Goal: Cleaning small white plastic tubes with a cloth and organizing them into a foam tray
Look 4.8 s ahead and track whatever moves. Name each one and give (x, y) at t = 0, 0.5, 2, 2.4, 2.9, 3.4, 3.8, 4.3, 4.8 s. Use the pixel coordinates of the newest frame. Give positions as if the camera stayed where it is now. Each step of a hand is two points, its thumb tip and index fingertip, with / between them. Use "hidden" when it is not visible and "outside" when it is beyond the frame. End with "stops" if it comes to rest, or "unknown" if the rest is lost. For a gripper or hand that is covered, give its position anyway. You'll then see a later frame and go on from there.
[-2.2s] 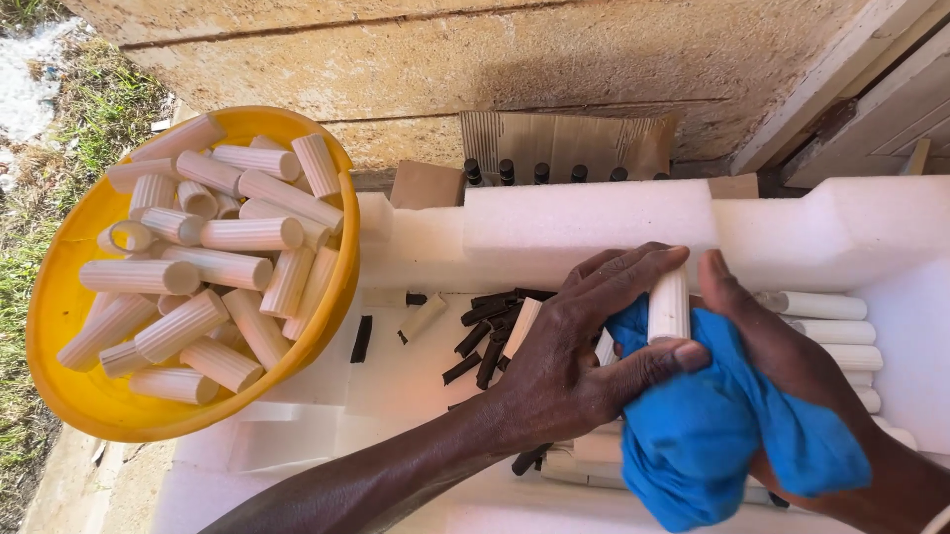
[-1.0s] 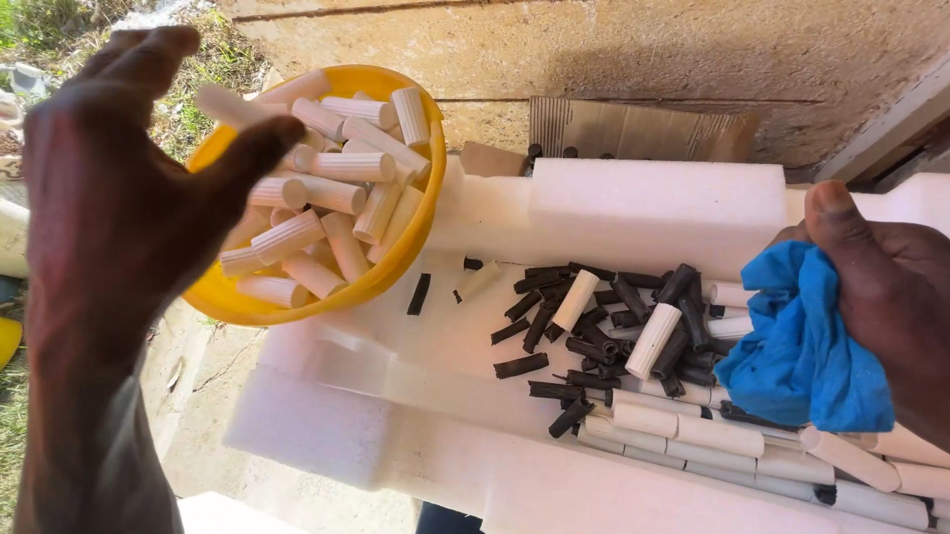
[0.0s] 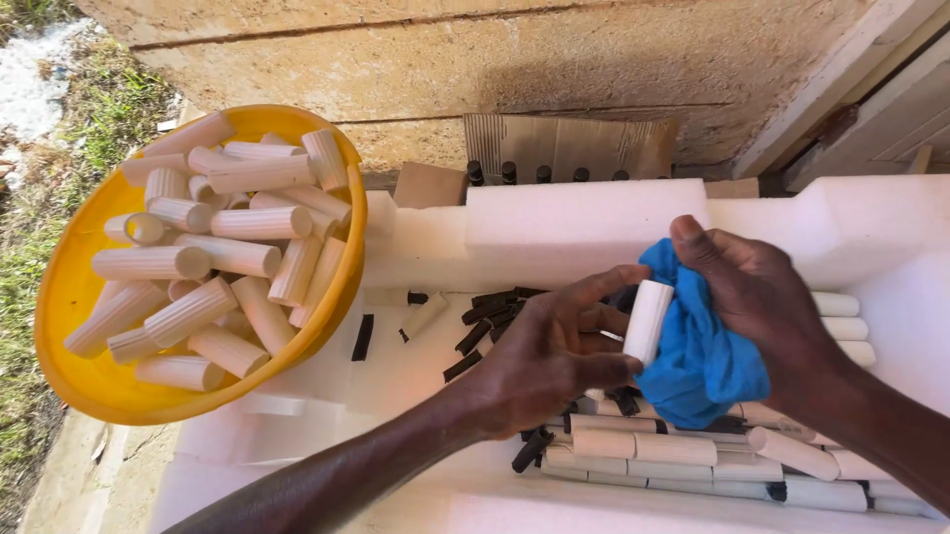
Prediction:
blue cloth: (695, 344) (646, 398) (683, 428) (690, 393) (687, 393) (687, 392) (665, 397) (678, 388) (709, 328)
white ribbed plastic tube: (647, 322) (614, 299) (631, 311) (107, 200) (116, 265) (123, 312) stops
white ribbed plastic tube: (423, 316) (423, 316) (423, 316) (423, 316) (423, 316) (465, 323) (506, 330) (623, 318) (664, 268)
left hand: (641, 371)/(652, 272) (636, 358)/(621, 285) (647, 396)/(621, 283) (202, 248)/(41, 162) (190, 262)/(190, 235) (434, 354)/(415, 351) (504, 357)/(511, 327) (611, 343)/(623, 302) (575, 365)/(601, 308)
right hand: (680, 222)/(656, 269) (616, 325)/(595, 335) (617, 343)/(672, 378) (649, 295)/(634, 357) (644, 299)/(629, 327) (635, 312)/(627, 355) (617, 349)/(600, 329) (625, 365)/(671, 362) (682, 262)/(694, 279)

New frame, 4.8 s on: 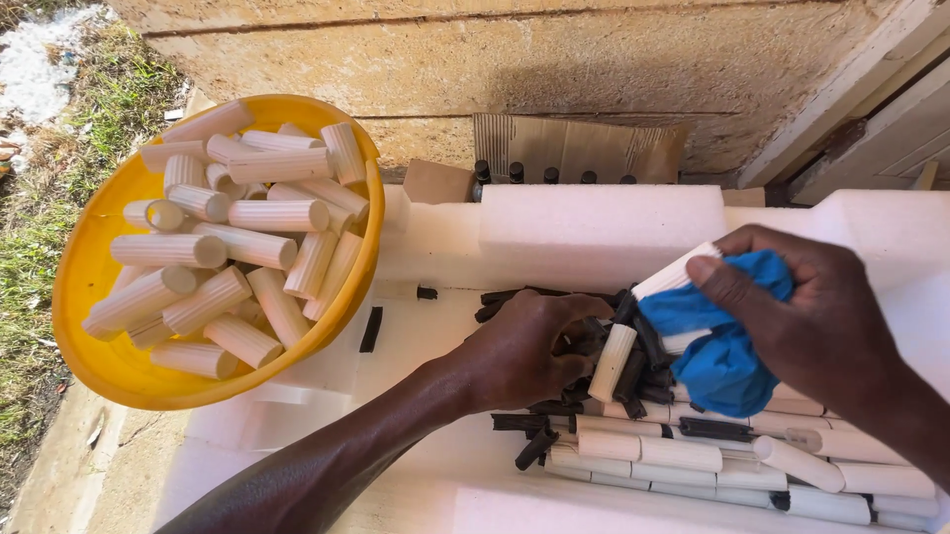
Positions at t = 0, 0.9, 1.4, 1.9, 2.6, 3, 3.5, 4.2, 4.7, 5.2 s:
blue cloth: (720, 334) (623, 348) (629, 383) (670, 388) (682, 433) (689, 385) (678, 387) (754, 308) (735, 336) (723, 354)
white ribbed plastic tube: (677, 273) hidden hidden (639, 318) (638, 309) (573, 284) (272, 308) stops
white ribbed plastic tube: (612, 362) (612, 362) (612, 362) (612, 362) (612, 362) (612, 362) (612, 362) (561, 344) (530, 333) (610, 300)
left hand: (584, 366)/(611, 310) (633, 380)/(637, 294) (624, 411)/(635, 320) (660, 379)/(649, 262) (647, 403)/(640, 287) (632, 367)/(569, 219) (308, 304)/(200, 217) (609, 426)/(641, 347) (523, 361)/(489, 350) (638, 326)/(639, 261)
right hand: (695, 267)/(706, 284) (649, 326)/(621, 317) (603, 389)/(594, 373) (665, 281)/(667, 332) (623, 342)/(649, 399) (654, 292)/(674, 388) (644, 309)/(621, 338) (731, 234)/(721, 232) (693, 276)/(696, 289) (664, 307)/(671, 313)

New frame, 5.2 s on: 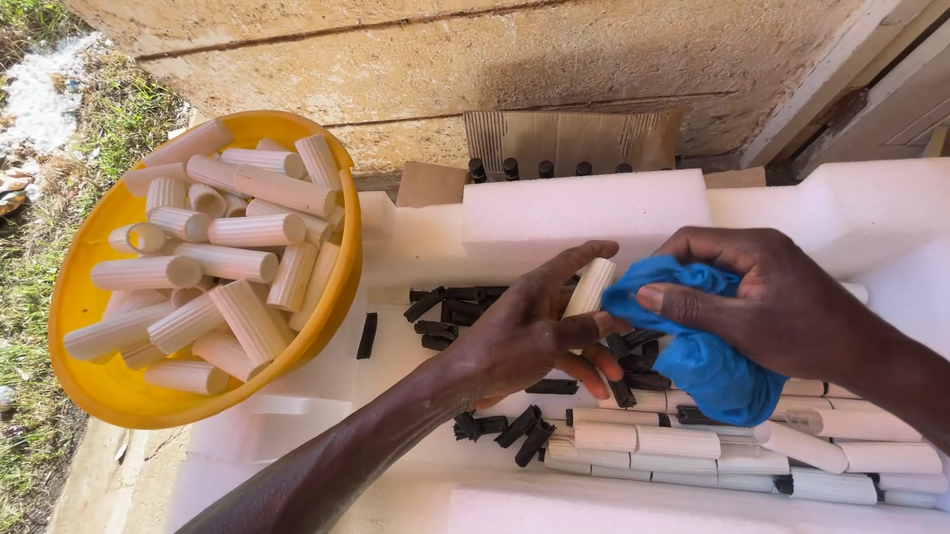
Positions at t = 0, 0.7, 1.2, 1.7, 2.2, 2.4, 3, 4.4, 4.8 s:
blue cloth: (705, 341) (653, 380) (672, 353) (700, 323) (675, 382) (689, 382) (674, 367) (777, 266) (752, 274)
white ribbed plastic tube: (588, 294) (618, 331) (635, 375) (648, 333) (653, 359) (661, 355) (594, 308) (250, 205) (250, 205)
left hand: (615, 319)/(619, 252) (662, 414)/(644, 332) (666, 453)/(662, 333) (678, 439)/(668, 259) (687, 411)/(683, 281) (692, 434)/(694, 294) (652, 385)/(580, 286) (685, 458)/(695, 419) (585, 374)/(584, 403)
right hand: (644, 297)/(653, 303) (673, 341)/(606, 337) (621, 319)/(631, 314) (692, 220)/(667, 246) (664, 266)/(619, 320) (686, 242)/(638, 323) (655, 305)/(681, 355) (766, 176)/(749, 199) (727, 200)/(740, 243)

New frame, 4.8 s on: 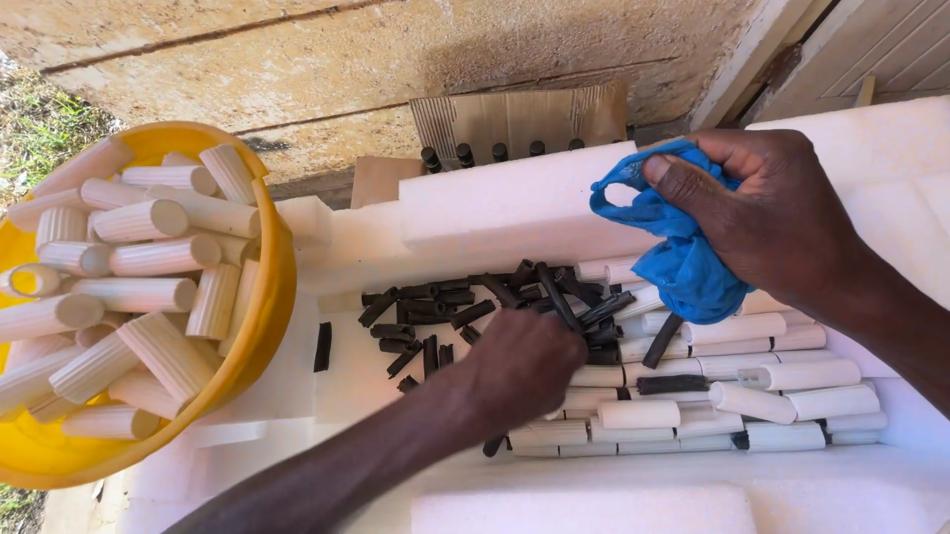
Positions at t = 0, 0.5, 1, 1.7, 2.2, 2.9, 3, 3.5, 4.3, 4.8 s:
blue cloth: (680, 237) (671, 256) (648, 260) (660, 264) (642, 283) (613, 310) (630, 283) (665, 261) (637, 310) (655, 347)
white ribbed plastic tube: hidden (580, 403) (585, 291) (543, 230) (587, 241) (566, 257) (584, 273) (572, 246) (556, 236) (571, 269)
left hand: (541, 353)/(542, 382) (496, 411)/(500, 426) (594, 296)/(606, 275) (543, 240)/(543, 207) (576, 267)/(578, 210) (582, 300)/(563, 184) (588, 309)/(581, 187) (580, 278)/(581, 203) (536, 244)/(552, 219) (577, 287)/(602, 252)
right hand: (650, 167)/(667, 208) (636, 191)/(659, 226) (611, 204)/(607, 219) (623, 213)/(628, 227) (608, 213)/(611, 212) (579, 289)/(568, 268) (591, 255)/(584, 244) (643, 170)/(639, 192) (596, 270)/(596, 232) (585, 325)/(584, 324)

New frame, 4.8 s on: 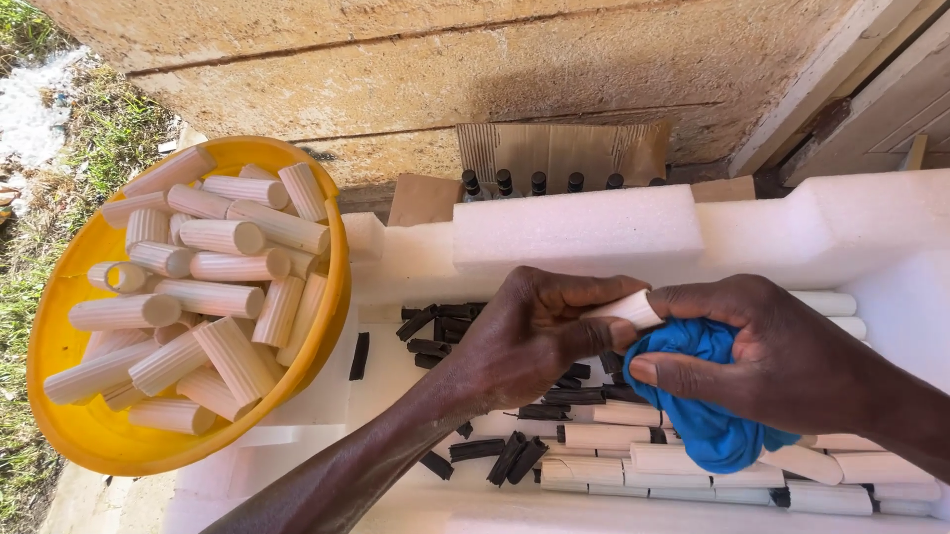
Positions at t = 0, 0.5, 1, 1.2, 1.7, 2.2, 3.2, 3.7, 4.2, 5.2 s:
blue cloth: (705, 398) (708, 344) (722, 405) (719, 419) (699, 389) (686, 388) (684, 416) (703, 344) (666, 400) (743, 279)
white ribbed plastic tube: (626, 311) (659, 267) (637, 324) (636, 338) (628, 364) (645, 347) (660, 321) (625, 307) (139, 372) (183, 421)
left hand: (635, 332)/(658, 298) (609, 319)/(633, 287) (648, 378)/(670, 284) (645, 394)/(658, 312) (655, 428)/(634, 323) (670, 396)/(666, 288) (685, 381)/(668, 284) (666, 361)/(607, 294) (194, 413)/(84, 367) (593, 460)/(602, 461)
right hand: (634, 368)/(631, 366) (673, 259)/(678, 295) (660, 309)/(617, 301) (642, 343)/(604, 305) (635, 340)/(644, 308) (639, 309)/(642, 244) (656, 294)/(594, 290) (693, 280)/(681, 335) (623, 337)/(644, 396) (701, 240)/(743, 272)

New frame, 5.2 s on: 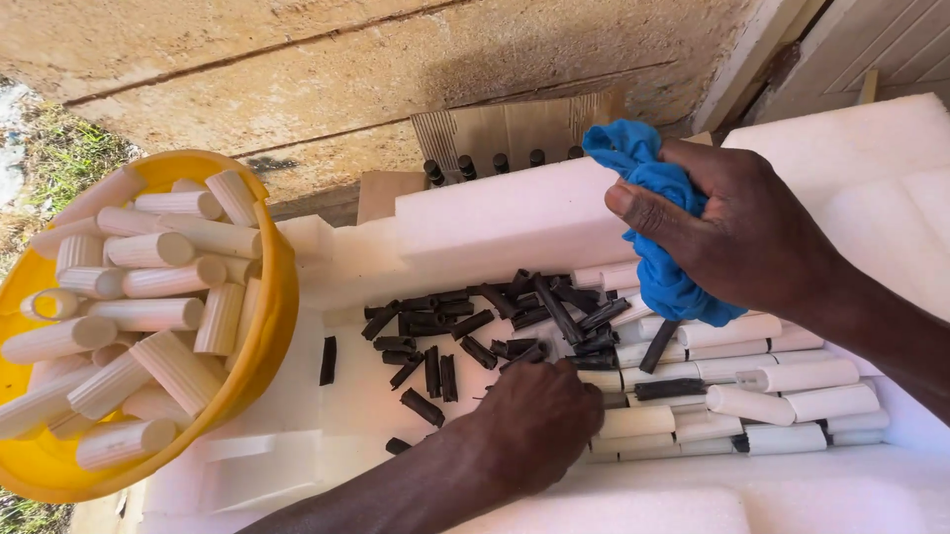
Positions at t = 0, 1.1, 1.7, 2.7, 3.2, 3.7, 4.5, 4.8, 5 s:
blue cloth: (661, 230) (649, 292) (680, 219) (601, 309) (552, 295) (535, 342) (591, 355) stops
white ribbed plastic tube: hidden (549, 272) (510, 253) (539, 327) (512, 327) (510, 311) (506, 285) (539, 295) (546, 268)
long black rod: hidden (558, 264) (560, 214) (511, 398) stops
left hand: (556, 425)/(565, 425) (539, 287)/(561, 248) (506, 254)/(535, 237) (527, 234)/(579, 281) (517, 243)/(545, 252) (477, 219)/(548, 259) (466, 196)/(519, 226) (505, 231)/(563, 245) (523, 248)/(550, 219)
right hand: (616, 197)/(661, 223) (581, 274)/(580, 294) (647, 181)/(689, 230) (550, 260)/(598, 260) (525, 325)/(516, 216) (516, 353)/(493, 305) (548, 296)/(546, 287) (541, 286)/(531, 251) (544, 280)/(551, 293)

